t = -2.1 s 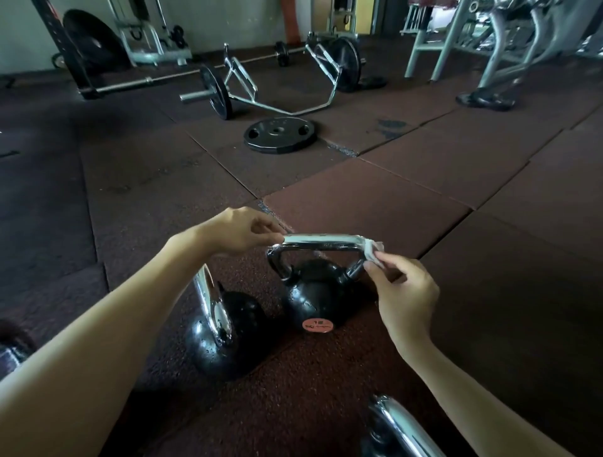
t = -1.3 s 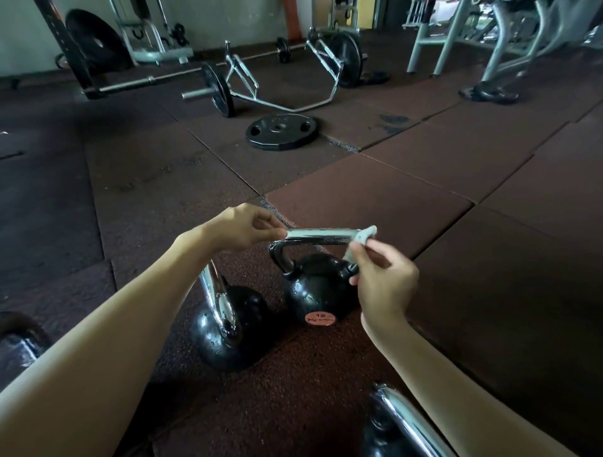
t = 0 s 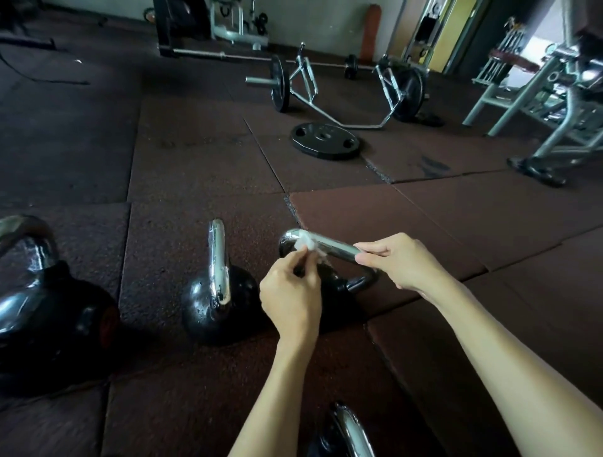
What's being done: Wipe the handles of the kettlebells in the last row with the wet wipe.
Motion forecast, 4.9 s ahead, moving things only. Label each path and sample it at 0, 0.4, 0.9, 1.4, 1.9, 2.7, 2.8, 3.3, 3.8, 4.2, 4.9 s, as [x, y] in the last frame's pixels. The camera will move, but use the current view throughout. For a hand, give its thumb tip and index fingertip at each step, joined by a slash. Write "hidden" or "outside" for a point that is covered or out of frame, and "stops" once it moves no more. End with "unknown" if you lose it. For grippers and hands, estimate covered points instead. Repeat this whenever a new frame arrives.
white wet wipe: [309, 246] [285, 247] [303, 256] [309, 254] [353, 244] [390, 259] [389, 263] [359, 275] [319, 300] [310, 305] [282, 294]
black kettlebell with chrome handle and orange label: [330, 283] [323, 286] [327, 289] [324, 291] [338, 290] [342, 296] [338, 296] [327, 297] [321, 302] [310, 298] [296, 303]
left hand: [311, 249]/[306, 247] [286, 250]/[281, 249] [303, 258]/[294, 254] [309, 257]/[304, 253] [349, 256]/[346, 240] [364, 249]/[316, 234] [358, 251]/[312, 236] [320, 269]/[295, 242] [335, 278]/[288, 232] [294, 282]/[275, 238] [284, 292]/[267, 242]
right hand: [359, 254]/[355, 243] [358, 250]/[355, 241] [358, 266]/[362, 262] [360, 276]/[358, 262] [360, 242]/[355, 232] [396, 257]/[402, 248] [391, 262]/[402, 257] [361, 275]/[363, 267] [312, 294]/[304, 282] [314, 306]/[306, 298] [283, 299]/[281, 295]

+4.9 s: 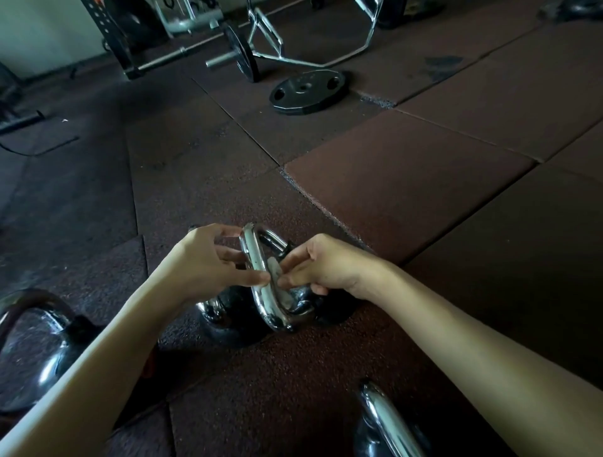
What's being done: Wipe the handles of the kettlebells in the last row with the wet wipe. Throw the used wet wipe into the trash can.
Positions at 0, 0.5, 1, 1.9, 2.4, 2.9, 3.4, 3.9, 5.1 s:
white wet wipe: [279, 281] [269, 241] [310, 223] [371, 269] [379, 250] [370, 256] [378, 269] [426, 284] hidden
black kettlebell with chrome handle and orange label: [297, 285] [292, 282] [314, 271] [339, 265] [336, 259] [333, 253] [335, 261] [346, 264] [346, 264]
left hand: [272, 282]/[246, 233] [275, 273]/[250, 226] [305, 252]/[268, 204] [328, 191]/[328, 193] [306, 202]/[309, 189] [307, 199]/[303, 193] [302, 212]/[308, 190] [346, 214]/[362, 181] unknown
right hand: [281, 286]/[279, 282] [263, 238]/[279, 249] [308, 213]/[314, 217] [359, 291]/[373, 263] [375, 270]/[380, 246] [360, 264]/[371, 245] [376, 281]/[379, 261] [428, 297]/[423, 280] unknown

